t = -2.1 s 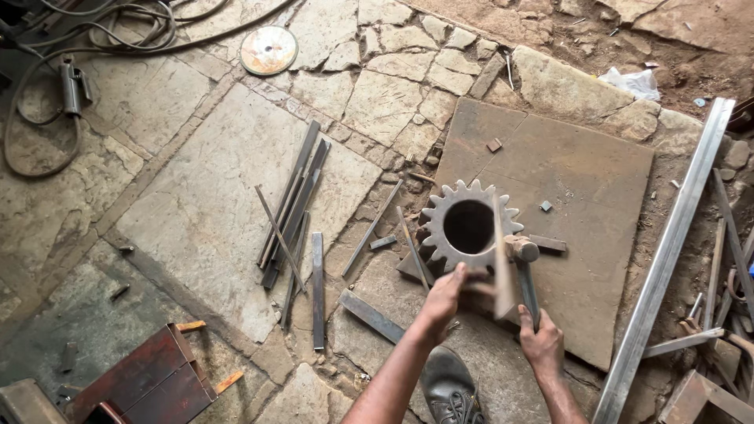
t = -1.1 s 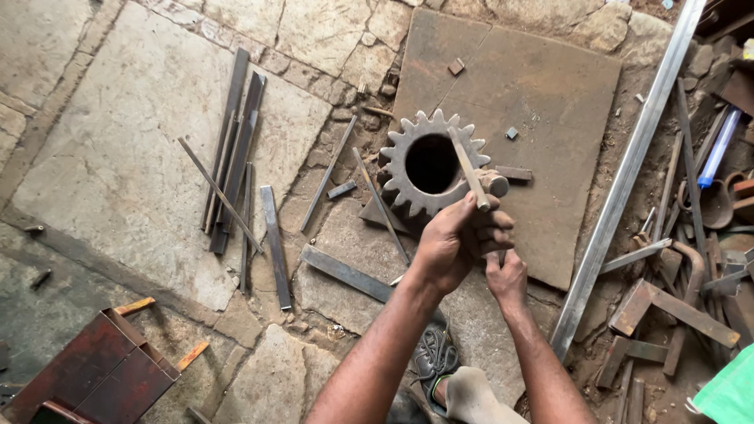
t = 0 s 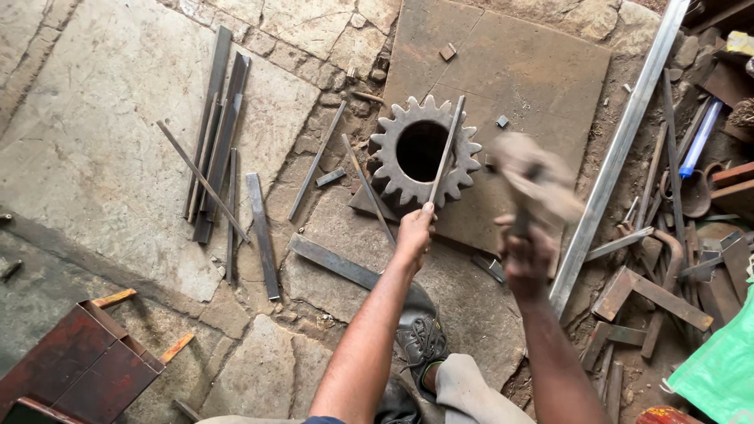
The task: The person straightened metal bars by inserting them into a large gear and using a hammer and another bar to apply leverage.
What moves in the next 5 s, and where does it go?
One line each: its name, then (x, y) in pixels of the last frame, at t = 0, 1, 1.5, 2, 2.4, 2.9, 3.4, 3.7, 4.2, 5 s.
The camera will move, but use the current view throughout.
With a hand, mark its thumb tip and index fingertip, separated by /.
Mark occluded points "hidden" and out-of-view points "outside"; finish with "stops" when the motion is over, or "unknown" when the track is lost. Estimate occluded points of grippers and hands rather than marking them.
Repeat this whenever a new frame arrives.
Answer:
hammer: (528, 200) (480, 184) (477, 181) (475, 182) (481, 183) (480, 177) (486, 162) (484, 162) (527, 186) (487, 154)
thin square metal bar: (447, 155) (318, 147) (251, 142) stops
thin square metal bar: (318, 160) (318, 160) (318, 160) (317, 147) (389, 178) (460, 142) (468, 134) (467, 139) (439, 150) (440, 166)
left hand: (429, 205)/(435, 222) (356, 226)/(351, 231) (315, 210)/(289, 193) (306, 208)/(301, 205) (383, 226)/(390, 221) (460, 184)/(485, 184) (467, 165)/(488, 180) (469, 161)/(489, 185) (428, 204)/(430, 220) (422, 214)/(415, 222)
right hand: (516, 233)/(499, 226) (484, 215)/(489, 226) (481, 214)/(483, 227) (480, 218)/(481, 229) (484, 216)/(486, 228) (484, 219)/(480, 224) (486, 229)/(482, 229) (485, 231)/(484, 222) (528, 229)/(506, 235) (502, 187)/(506, 193)

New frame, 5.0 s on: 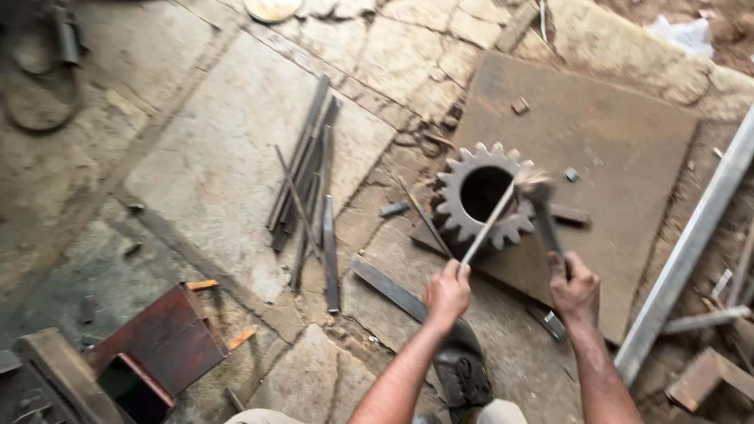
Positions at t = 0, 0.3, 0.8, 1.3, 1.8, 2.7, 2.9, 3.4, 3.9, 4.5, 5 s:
hammer: (543, 217) (550, 228) (543, 239) (544, 245) (547, 228) (634, 253) (538, 210) (532, 225) (547, 219) (541, 239) (540, 238)
thin square metal bar: (490, 221) (485, 217) (489, 190) (481, 219) (522, 196) (495, 218) (492, 218) (522, 208) (542, 202) (467, 217) (340, 203)
left hand: (467, 264)/(459, 271) (463, 260)/(458, 271) (464, 220)/(481, 233) (464, 249)/(479, 268) (519, 219)/(547, 230) (472, 266)/(472, 286) (469, 267)/(469, 289) (513, 237)/(545, 251) (538, 217)/(558, 247) (443, 276)/(447, 281) (363, 247)/(355, 245)
right hand: (555, 253)/(559, 260) (555, 265)/(561, 281) (545, 272)/(550, 280) (544, 280)/(548, 288) (542, 282)/(546, 283) (596, 284)/(576, 273) (543, 248)/(542, 255) (534, 286)/(529, 283) (524, 284)/(523, 277) (541, 276)/(528, 289) (540, 275)/(527, 288)

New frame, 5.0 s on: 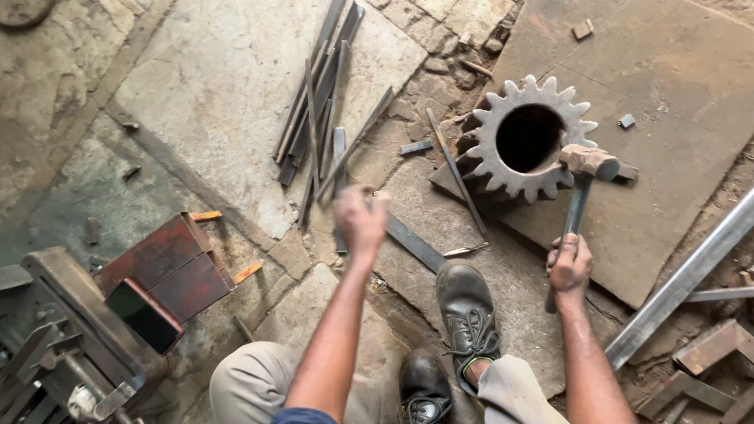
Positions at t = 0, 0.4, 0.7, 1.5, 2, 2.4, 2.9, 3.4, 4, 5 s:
hammer: (581, 192) (574, 194) (573, 195) (573, 195) (571, 197) (580, 174) (587, 173) (640, 205) (581, 197) (583, 194)
thin square metal bar: (355, 144) (384, 163) stops
thin square metal bar: (456, 172) (456, 172) (450, 165) (528, 174) (550, 184) (610, 146) (619, 149) (547, 143) (536, 154) (618, 151)
left hand: (380, 195)/(370, 193) (470, 218)/(449, 218) (479, 218)/(462, 211) (480, 234)/(485, 244) (506, 225)/(519, 239) (569, 185)/(600, 198) (587, 171)/(603, 208) (503, 199)/(503, 220) (498, 205)/(498, 225) (577, 180)/(615, 193)
right hand: (574, 233)/(557, 245) (569, 236)/(552, 248) (566, 235)/(547, 246) (566, 236)/(549, 246) (566, 239)/(548, 246) (563, 242)/(549, 237) (557, 242)/(548, 234) (627, 264)/(589, 262) (579, 241)/(579, 253) (564, 258)/(558, 259)

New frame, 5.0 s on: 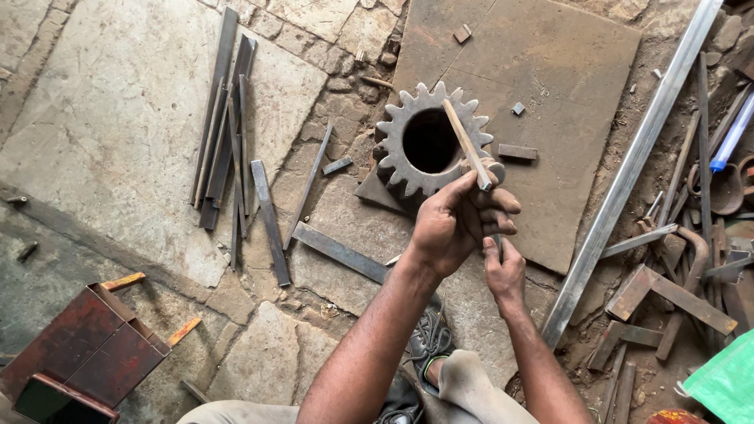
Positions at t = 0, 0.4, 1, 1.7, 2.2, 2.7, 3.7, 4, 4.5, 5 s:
hammer: (491, 179) (541, 190) (524, 167) (491, 211) (520, 180) (500, 155) (491, 179) (493, 179) (498, 158) (537, 179)
thin square metal bar: (467, 144) (441, 142) (440, 155) (463, 133) (443, 147) (448, 175) (429, 166) (452, 132) (467, 131) (444, 140)
left hand: (465, 171)/(496, 177) (432, 195)/(442, 213) (424, 213)/(433, 232) (456, 149)/(496, 157) (429, 202)/(435, 220) (426, 225)/(430, 243) (424, 200)/(444, 208) (449, 163)/(478, 167) (463, 148)/(487, 176) (437, 198)/(442, 214)
right hand: (487, 240)/(485, 243) (536, 239)/(514, 242) (521, 212)/(508, 228) (490, 230)/(485, 249) (520, 228)/(498, 245) (503, 192)/(508, 212) (495, 215)/(496, 229) (499, 216)/(494, 230) (499, 219)/(496, 233) (533, 228)/(513, 235)

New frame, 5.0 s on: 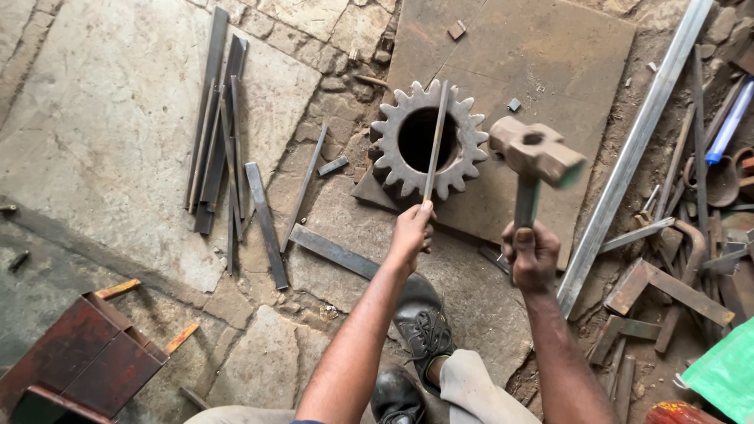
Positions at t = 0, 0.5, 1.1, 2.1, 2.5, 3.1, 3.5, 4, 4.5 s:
hammer: (529, 183) (483, 165) (501, 210) (454, 253) (459, 253) (469, 254) stops
thin square metal bar: (304, 187) (304, 187) (304, 187) (304, 187) (304, 187) (304, 187) (289, 180) (294, 179) hidden
thin square metal bar: (436, 145) (426, 171) (225, 167) hidden hidden hidden hidden hidden hidden
bunch of thin metal bars: (231, 177) (231, 177) (231, 177) (231, 177) (231, 177) (231, 177) (225, 162) (239, 166) (249, 184)
left hand: (431, 202)/(436, 219) (417, 226)/(419, 242) (251, 245)/(216, 232) (272, 366)/(268, 349) (253, 390)/(242, 372) (228, 229)/(175, 216) (235, 225)/(204, 209) (242, 232)/(215, 216) (229, 246)/(216, 230)
right hand: (526, 231)/(507, 237) (486, 201)/(490, 217) (501, 231)/(494, 257) (431, 271)/(443, 250) (301, 266)/(312, 236) (275, 198)/(284, 163) (267, 196)/(275, 151) (265, 187)/(267, 179) (238, 196)/(236, 199)

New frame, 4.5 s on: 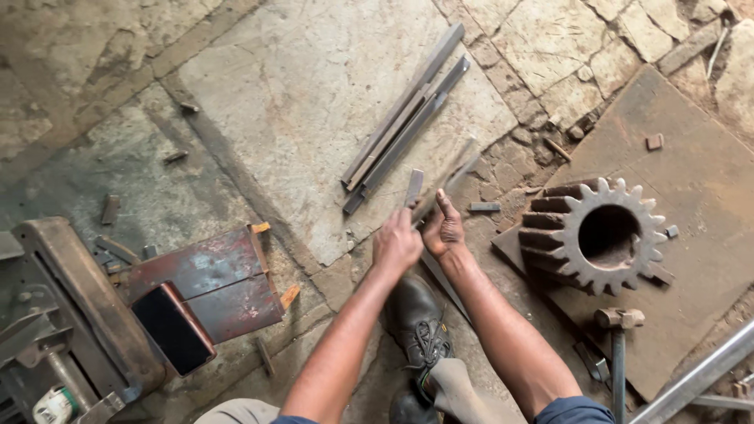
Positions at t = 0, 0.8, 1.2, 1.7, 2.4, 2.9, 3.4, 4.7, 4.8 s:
bunch of thin metal bars: (443, 183) (411, 232) (408, 235) (474, 202) (442, 226) (433, 233) (427, 218) (394, 202) (393, 199)
bunch of long flat metal bars: (404, 115) (404, 115) (404, 115) (418, 105) (411, 109) (403, 138) (408, 198) (395, 181) (395, 178)
left hand: (412, 231)/(406, 211) (391, 217)/(400, 219) (407, 219)/(402, 217) (387, 178)/(354, 148) (392, 170)/(372, 142) (397, 193)/(374, 162) (401, 256)/(381, 225) (381, 219)/(347, 170) (379, 224)/(343, 168)
right hand: (441, 192)/(430, 191) (368, 231)/(383, 232) (368, 238)/(381, 239) (458, 183)/(452, 199) (458, 194)/(449, 204) (459, 202)/(439, 194) (439, 211)/(402, 206) (356, 208)/(364, 182) (356, 210)/(362, 188)

